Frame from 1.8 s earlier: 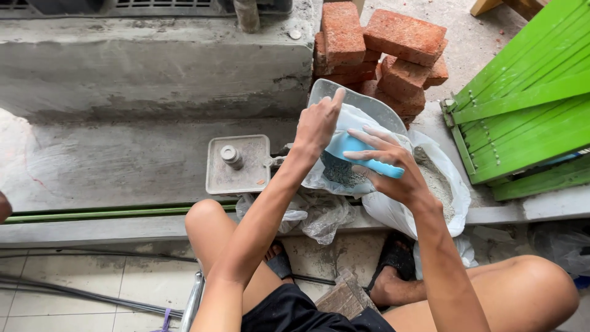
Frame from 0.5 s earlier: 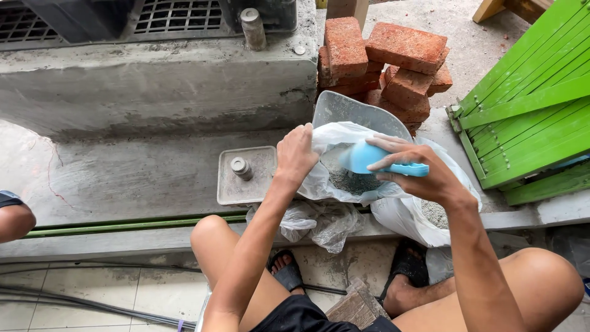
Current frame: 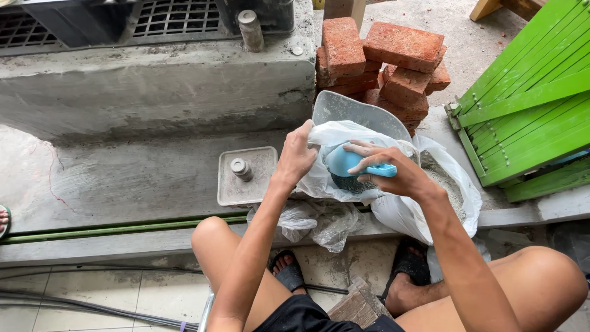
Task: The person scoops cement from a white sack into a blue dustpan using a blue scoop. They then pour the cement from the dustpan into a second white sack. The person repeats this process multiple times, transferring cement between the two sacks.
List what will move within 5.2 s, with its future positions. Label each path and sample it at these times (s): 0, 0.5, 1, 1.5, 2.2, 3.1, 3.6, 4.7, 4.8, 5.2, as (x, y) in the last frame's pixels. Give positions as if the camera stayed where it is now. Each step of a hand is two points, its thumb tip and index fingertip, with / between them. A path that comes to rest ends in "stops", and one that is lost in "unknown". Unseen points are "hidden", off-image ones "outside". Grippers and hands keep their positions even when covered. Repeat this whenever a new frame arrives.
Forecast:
blue plastic scoop: (353, 162) (367, 159) (363, 166) (369, 149) (391, 160) (394, 161) (392, 163) (378, 164) (377, 164) (385, 162)
thin white plastic bag: (339, 164) (337, 167) (337, 164) (350, 162) (351, 156) (354, 158) (352, 156) (350, 147) stops
left hand: (317, 146)/(314, 136) (311, 159)/(310, 156) (308, 148)/(308, 146) (332, 144)/(334, 130) (334, 124)/(327, 110) (328, 176)/(321, 172) (328, 172)/(319, 168) (337, 167)/(328, 164) (338, 160)/(329, 157) (346, 160)/(336, 161)
right hand: (356, 181)/(350, 174) (368, 180)/(362, 173) (366, 186)/(361, 179) (363, 163)/(362, 155) (383, 167)/(386, 156) (383, 155)/(399, 145) (385, 159)/(400, 150) (381, 162)/(386, 153) (382, 161)/(386, 153) (388, 157)/(393, 146)

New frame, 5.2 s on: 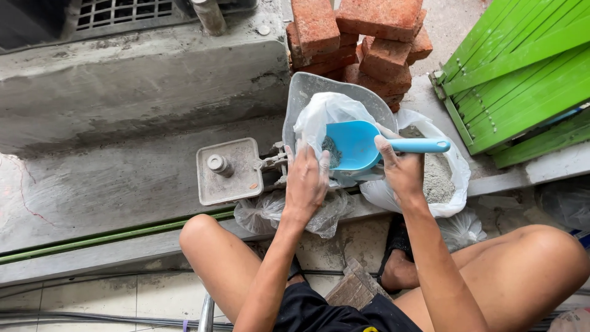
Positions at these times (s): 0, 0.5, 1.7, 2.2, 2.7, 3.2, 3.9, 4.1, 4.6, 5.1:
blue plastic scoop: (369, 146) (416, 140) (468, 192) (482, 185) (456, 188) (463, 171) (472, 178) (468, 179) (461, 192) (449, 188)
thin white plastic bag: (330, 131) (332, 148) stops
left hand: (328, 148)/(319, 149) (291, 148)/(283, 123) (397, 204)/(395, 205) (415, 182)/(409, 170) (388, 193)/(385, 170) (393, 184)/(389, 164) (409, 194)/(403, 167) (404, 196)/(389, 166) (402, 180)/(387, 167) (398, 178)/(393, 166)
right hand: (372, 141)/(376, 128) (430, 133)/(438, 125) (471, 188)/(481, 176) (480, 183)/(491, 169) (447, 187)/(457, 174) (456, 173)/(462, 165) (468, 175)/(476, 167) (458, 171)/(469, 170) (466, 187)/(473, 183) (450, 180)/(456, 175)

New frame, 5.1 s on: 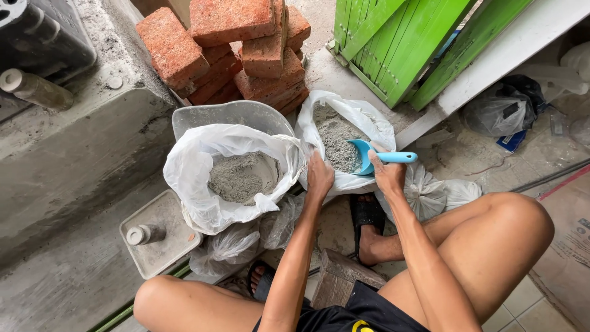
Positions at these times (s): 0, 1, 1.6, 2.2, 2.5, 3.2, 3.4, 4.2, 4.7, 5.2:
blue plastic scoop: (371, 157) (373, 161) (373, 159) (385, 158) (390, 154) (394, 126) (377, 124) (294, 144) (283, 154) (279, 154)
thin white plastic bag: (233, 177) (233, 177) (233, 177) (233, 177) (233, 177) (233, 177) (233, 177) (212, 190) (229, 173) (220, 185)
white cement sack: (344, 142) (341, 143) (343, 142) (347, 141) (351, 156) stops
left hand: (327, 164)/(319, 153) (343, 165)/(332, 153) (334, 167)/(324, 148) (331, 172)/(324, 155) (350, 181)/(352, 166) (234, 234)/(229, 215) (206, 214)/(165, 201) (181, 180)/(180, 187) (199, 161)/(193, 158) (197, 170)/(174, 164)
right hand: (369, 150)/(372, 142) (371, 157)/(372, 150) (374, 155)/(375, 149) (393, 153)/(397, 149) (404, 151)/(405, 146) (427, 120)/(416, 122) (407, 114)/(400, 116) (307, 131)/(312, 128) (288, 146)/(292, 134) (281, 141)/(284, 130)

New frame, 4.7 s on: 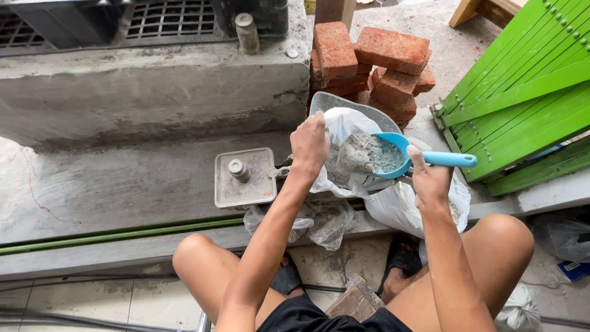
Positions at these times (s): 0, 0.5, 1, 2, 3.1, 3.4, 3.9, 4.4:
blue plastic scoop: (396, 155) (399, 152) (395, 158) (395, 160) (379, 159) (371, 163) (374, 170) (400, 161)
thin white plastic bag: (343, 150) (339, 153) (340, 156) (345, 157) (341, 161) (336, 157) (337, 160) (333, 167)
left hand: (324, 131)/(320, 126) (325, 135)/(314, 122) (334, 115)/(332, 114) (349, 118)/(349, 115) (328, 128)/(330, 124) (328, 117)/(331, 117) (328, 127)/(327, 124) (346, 121)/(335, 112)
right hand: (407, 150)/(413, 143) (410, 142)/(414, 135) (407, 149)/(412, 143) (406, 152)/(411, 143) (385, 155)/(390, 141) (367, 168)/(371, 151) (375, 170)/(380, 157) (415, 164)/(426, 147)

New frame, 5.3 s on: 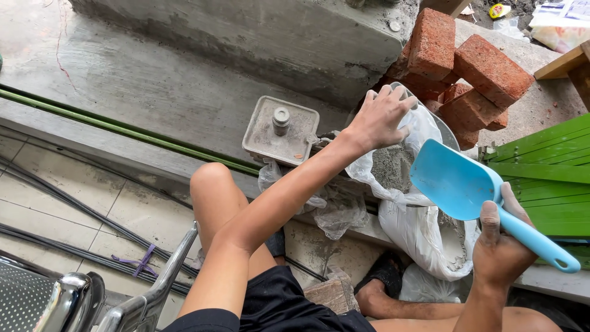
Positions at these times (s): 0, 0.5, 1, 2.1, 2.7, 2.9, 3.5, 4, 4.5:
blue plastic scoop: (467, 186) (462, 181) (446, 180) (430, 174) (482, 182) (478, 180) (471, 176) (456, 171) (441, 167)
thin white plastic bag: (392, 161) (390, 161) (389, 161) (411, 145) (417, 151) (416, 149) (405, 149) (396, 148) (395, 150)
left hand: (410, 126)/(411, 109) (401, 123)/(404, 105) (392, 131)/(400, 107) (379, 159)/(375, 156) (394, 133)/(386, 132) (402, 127)/(391, 129) (403, 133)/(406, 111) (397, 124)/(395, 108) (386, 133)/(380, 121)
right hand: (491, 201)/(507, 186) (482, 194)/(500, 179) (463, 189)/(477, 175) (451, 179)/(458, 172) (507, 188)/(517, 181) (508, 191)/(518, 183) (496, 184)/(504, 173) (473, 177)/(486, 168) (433, 172)/(447, 157)

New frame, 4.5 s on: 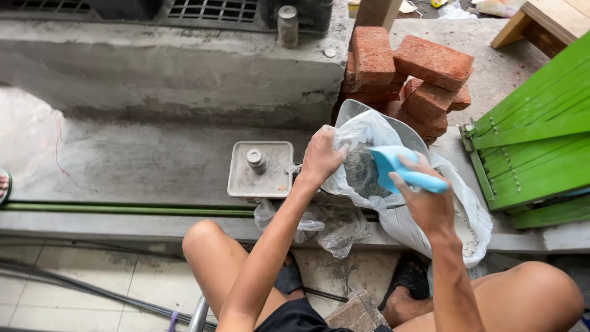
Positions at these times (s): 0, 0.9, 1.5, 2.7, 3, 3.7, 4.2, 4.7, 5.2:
blue plastic scoop: (397, 169) (409, 178) (393, 146) (397, 167) (381, 151) (396, 158) (414, 165) (407, 167) (418, 165)
thin white plastic bag: (361, 161) (353, 170) (366, 166) (352, 166) (355, 167) (365, 167) (368, 169) (366, 166) (364, 167)
left hand: (348, 149)/(340, 140) (318, 144)/(316, 139) (363, 167)/(363, 166) (338, 150)/(334, 153) (342, 148)/(339, 151) (349, 149)/(350, 128) stops
right hand: (392, 175)/(400, 158) (407, 198)/(397, 187) (385, 167)/(384, 154) (398, 186)/(392, 175) (379, 162)/(377, 148) (392, 174)/(389, 161) (413, 183)/(410, 166) (409, 169)/(417, 145) (410, 154)/(425, 150)

